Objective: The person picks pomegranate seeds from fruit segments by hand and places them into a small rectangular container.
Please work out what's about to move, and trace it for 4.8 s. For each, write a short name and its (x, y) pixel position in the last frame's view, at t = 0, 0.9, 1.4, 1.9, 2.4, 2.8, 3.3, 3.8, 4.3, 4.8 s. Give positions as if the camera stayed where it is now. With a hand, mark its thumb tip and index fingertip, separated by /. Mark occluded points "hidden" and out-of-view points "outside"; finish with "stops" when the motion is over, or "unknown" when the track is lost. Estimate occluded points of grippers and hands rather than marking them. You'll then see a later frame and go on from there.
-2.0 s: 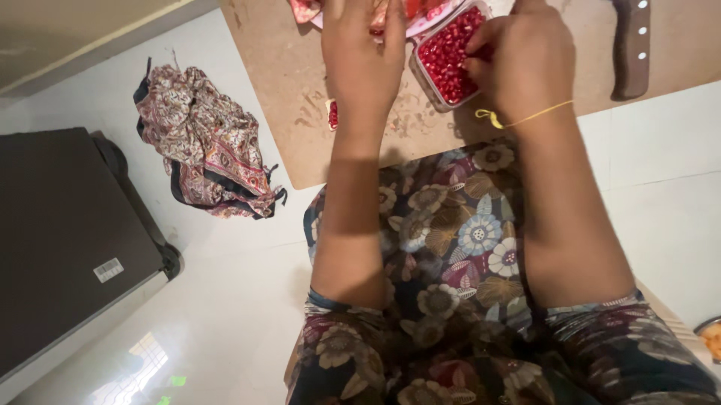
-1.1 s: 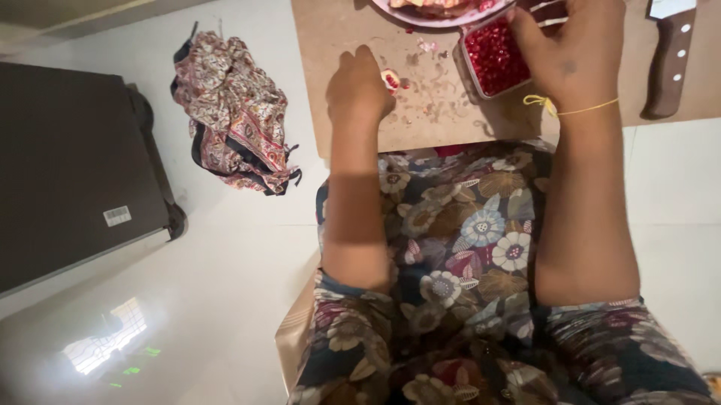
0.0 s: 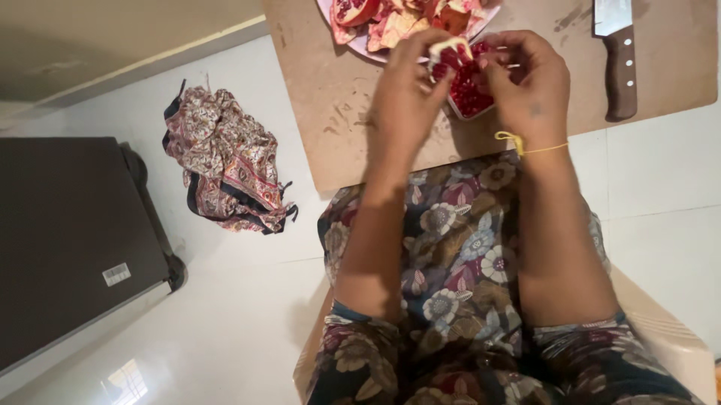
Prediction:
small pomegranate segment: (451, 54) (475, 70) (468, 64) (460, 69) (452, 71) (465, 68) (461, 66) (461, 68) (461, 66) (464, 61)
left hand: (452, 82)/(447, 41) (466, 85)/(467, 59) (455, 79)/(456, 59) (465, 80)/(457, 58) (447, 65)/(454, 63) (455, 74)/(456, 69) (469, 84)/(459, 55) (460, 86)/(457, 56) (454, 84)/(451, 56) (459, 84)/(458, 54)
right hand: (485, 58)/(488, 44) (483, 55)/(470, 44) (480, 63)/(474, 53) (477, 71)/(470, 46) (478, 63)/(473, 50) (486, 53)/(470, 48) (469, 62)/(464, 56) (491, 51)/(472, 57) (478, 68)/(469, 56) (471, 65)/(470, 60)

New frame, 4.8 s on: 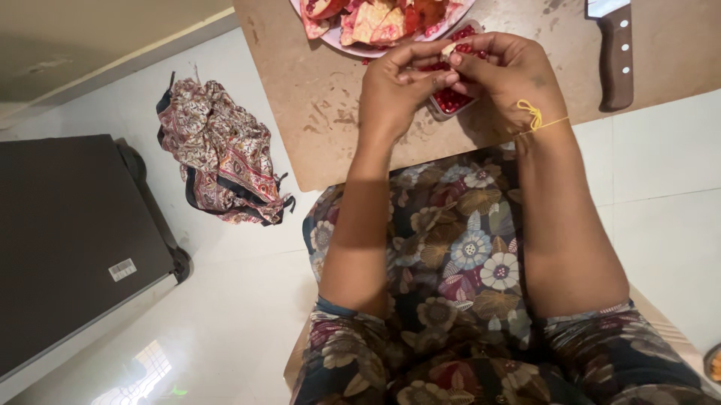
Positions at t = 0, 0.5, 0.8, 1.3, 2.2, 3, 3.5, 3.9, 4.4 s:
small pomegranate segment: (449, 53) (442, 52) (447, 51) (448, 54) (449, 70) (442, 64) (446, 66) (437, 56) (387, 25)
left hand: (448, 77)/(446, 45) (436, 69)/(429, 43) (437, 69)/(433, 47) (445, 72)/(443, 39) (437, 78)/(447, 61) (433, 76)/(436, 58) (434, 74)/(439, 60) (435, 62)/(431, 47) (392, 41)/(386, 15)
right hand: (458, 56)/(458, 51) (465, 54)/(460, 50) (455, 63)/(456, 46) (466, 48)/(461, 44) (468, 54)/(468, 54) (475, 45)/(468, 49) (479, 46)/(470, 52) (471, 47)/(463, 45) (470, 55)/(465, 40)

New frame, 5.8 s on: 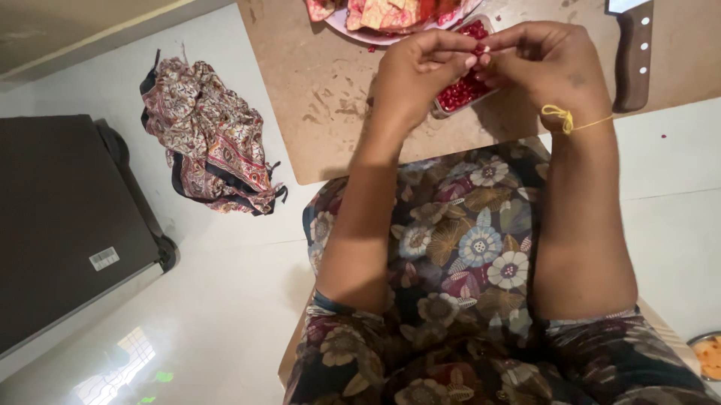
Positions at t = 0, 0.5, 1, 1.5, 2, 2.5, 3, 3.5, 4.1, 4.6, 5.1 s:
small cluster of pomegranate seeds: (480, 56) (469, 68) (471, 67) (477, 61) (465, 56) (464, 58) hidden hidden hidden hidden hidden
left hand: (469, 61)/(473, 43) (458, 57)/(462, 50) (466, 63)/(469, 48) (473, 69)/(468, 51) (457, 56)/(462, 42) (454, 57)/(457, 49) (462, 69)/(469, 52) (440, 58)/(456, 28) (451, 68)/(452, 42) (452, 66)/(456, 43) (449, 54)/(448, 38)
right hand: (493, 57)/(489, 50) (483, 75)/(482, 61) (477, 66)/(480, 60) (483, 50)/(482, 47) (477, 58)/(475, 46) (473, 61)/(475, 52) (497, 40)/(498, 42) (506, 41)/(501, 29) (479, 65)/(483, 43) (512, 54)/(499, 35) (507, 67)/(498, 40)

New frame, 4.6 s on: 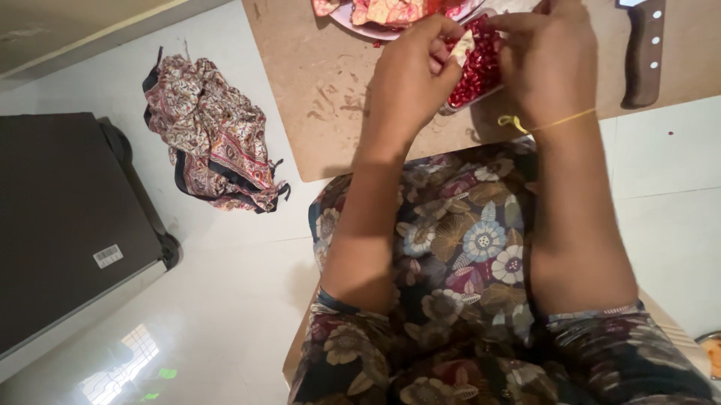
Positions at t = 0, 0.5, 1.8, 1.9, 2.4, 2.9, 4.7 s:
small red pomegranate rind scrap: (462, 47) (453, 41) (457, 35) (462, 31) (454, 29) (458, 34) hidden
left hand: (450, 61)/(454, 36) (448, 48)/(447, 32) (449, 43)/(450, 22) (452, 43)/(452, 24) (458, 45)/(457, 31) (449, 39)/(452, 27) (391, 14)/outside
right hand: (511, 47)/(498, 28) (506, 60)/(497, 33) (508, 13)/(507, 13) (491, 26)/(494, 14) (466, 44)/(471, 21) (469, 38)/(472, 19) unknown

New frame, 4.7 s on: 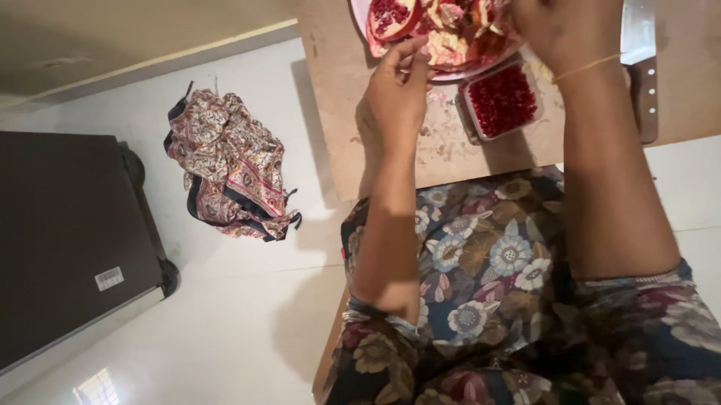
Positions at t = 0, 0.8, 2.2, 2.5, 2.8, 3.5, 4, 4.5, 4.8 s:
large pomegranate rind piece: hidden (479, 25) (492, 45) (495, 51) (489, 51) (491, 51) (463, 37) (434, 43) (427, 0)
left hand: (421, 57)/(422, 45) (462, 53)/(453, 28) (470, 80)/(478, 47) (466, 83)/(482, 51) (465, 79)/(479, 45) (467, 72)/(481, 39) (442, 60)/(443, 27) (418, 54)/(426, 25) (422, 21)/outside

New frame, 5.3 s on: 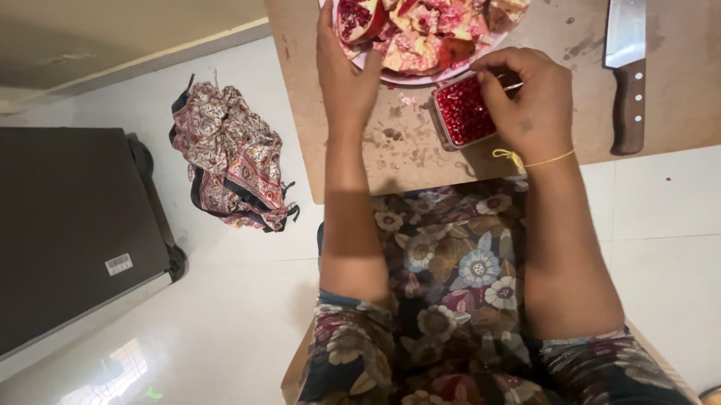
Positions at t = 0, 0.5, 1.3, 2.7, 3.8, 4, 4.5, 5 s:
pomegranate half: (359, 19) (345, 25) (455, 78) (453, 78) (461, 59) (464, 73) (464, 83) (464, 92)
left hand: (378, 48)/outside (374, 37)/outside (473, 108)/(425, 37) (425, 59)/(438, 58) (452, 53)/(454, 49) (453, 52)/(456, 47) (441, 52)/(449, 44) (431, 57)/(447, 58)
right hand: (484, 75)/(481, 64) (483, 77)/(480, 68) (490, 54)/(463, 62) (467, 61)/(465, 65) (480, 55)/(474, 67) (485, 55)/(481, 71) (498, 49)/(479, 64) (509, 53)/(477, 69)

